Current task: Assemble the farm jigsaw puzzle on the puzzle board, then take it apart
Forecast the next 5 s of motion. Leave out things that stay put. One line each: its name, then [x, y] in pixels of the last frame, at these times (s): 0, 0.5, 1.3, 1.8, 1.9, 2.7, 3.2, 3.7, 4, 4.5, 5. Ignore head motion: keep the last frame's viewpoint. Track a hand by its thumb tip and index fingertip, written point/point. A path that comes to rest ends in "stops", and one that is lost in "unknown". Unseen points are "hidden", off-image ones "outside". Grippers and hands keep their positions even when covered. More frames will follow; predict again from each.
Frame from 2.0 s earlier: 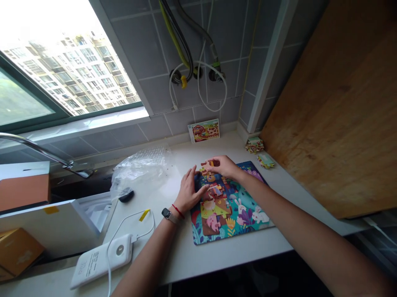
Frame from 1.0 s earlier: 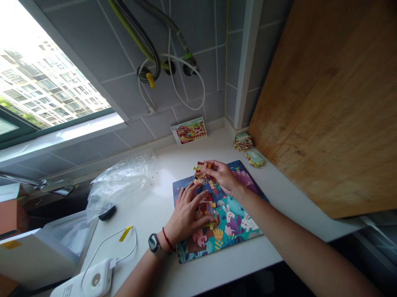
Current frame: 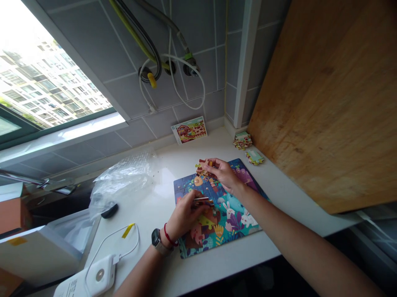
stack of jigsaw pieces: [205, 167] [206, 168] [197, 176] [191, 181] [191, 181] [199, 173] [201, 168] [193, 181] [195, 184] [199, 175] [200, 173]
red barn jigsaw pieces: [202, 200] [195, 192] [183, 182] hidden hidden hidden hidden hidden hidden hidden hidden
yellow-green jigsaw piece: [208, 215] [199, 199] [198, 194] [198, 194] [198, 194] [197, 194] [190, 191] [186, 186] hidden hidden hidden
pink pig jigsaw piece: [195, 237] [195, 237] [195, 237] [195, 237] [195, 237] [195, 237] [195, 237] [195, 237] [195, 237] [193, 235] [195, 220]
yellow and pink jigsaw piece: [192, 218] [192, 218] [192, 218] [192, 218] [192, 218] [192, 218] [192, 218] [192, 218] [192, 218] [192, 218] [191, 207]
left hand: [207, 204]/[205, 201] [193, 192]/[193, 187] [187, 186]/[182, 184] [187, 186]/[182, 178] [186, 185]/[183, 177] [201, 202]/[188, 173] [192, 193]/[186, 175] [187, 188]/[182, 178] [189, 189]/[182, 178] [194, 236]/[189, 181] [192, 232]/[198, 193]
right hand: [203, 166]/[205, 162] [203, 166]/[205, 162] [197, 175]/[196, 169] [194, 182]/[189, 179] [193, 183]/[188, 180] [198, 173]/[197, 171] [200, 169]/[198, 168] [193, 183]/[188, 181] [195, 184]/[190, 181] [197, 174]/[195, 171] [198, 170]/[198, 169]

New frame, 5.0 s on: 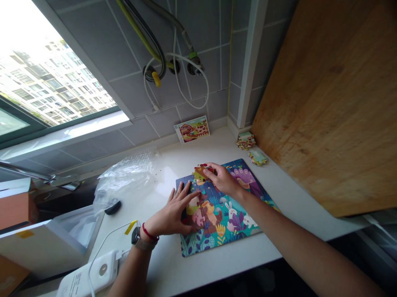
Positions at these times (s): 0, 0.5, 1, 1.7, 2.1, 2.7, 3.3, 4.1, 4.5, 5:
stack of jigsaw pieces: [202, 172] [204, 171] [203, 172] [203, 172] [202, 172] [202, 173] [202, 173] [197, 185] stops
pink pig jigsaw piece: [197, 219] [192, 200] [192, 197] [194, 193] [196, 193] [197, 197] [195, 188] hidden hidden hidden
yellow and pink jigsaw piece: [193, 205] [187, 195] [187, 189] [186, 188] [190, 191] [195, 196] [193, 188] hidden hidden hidden
left hand: [194, 230]/[200, 192] [193, 207]/[195, 191] [191, 204]/[198, 190] [186, 190]/[190, 182] [189, 188]/[187, 182] [197, 203]/[196, 189] [191, 190]/[188, 185] [187, 186]/[181, 178] [191, 188]/[183, 172] [191, 187]/[191, 176]
right hand: [201, 169]/[200, 168] [202, 168]/[202, 167] [202, 168]/[202, 166] [202, 168]/[202, 166] [202, 169]/[201, 167] [201, 169]/[201, 167] [200, 171]/[199, 168] [194, 190]/[189, 182] stops

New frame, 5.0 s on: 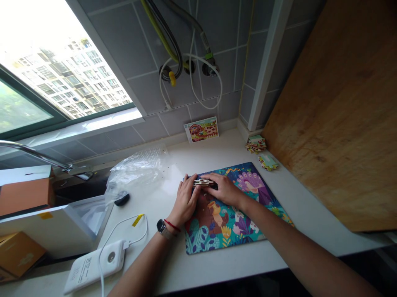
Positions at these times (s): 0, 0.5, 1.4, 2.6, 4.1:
stack of jigsaw pieces: [204, 182] [205, 182] [204, 183] [205, 183] [267, 164]
left hand: [198, 186]/[198, 175] [200, 189]/[201, 177] [201, 190]/[201, 184] [201, 190]/[202, 180] [206, 193]/[204, 181]
right hand: [204, 188]/[198, 178] [206, 187]/[197, 177] [204, 183]/[200, 177] [205, 188]/[200, 180] [260, 164]/[263, 157]

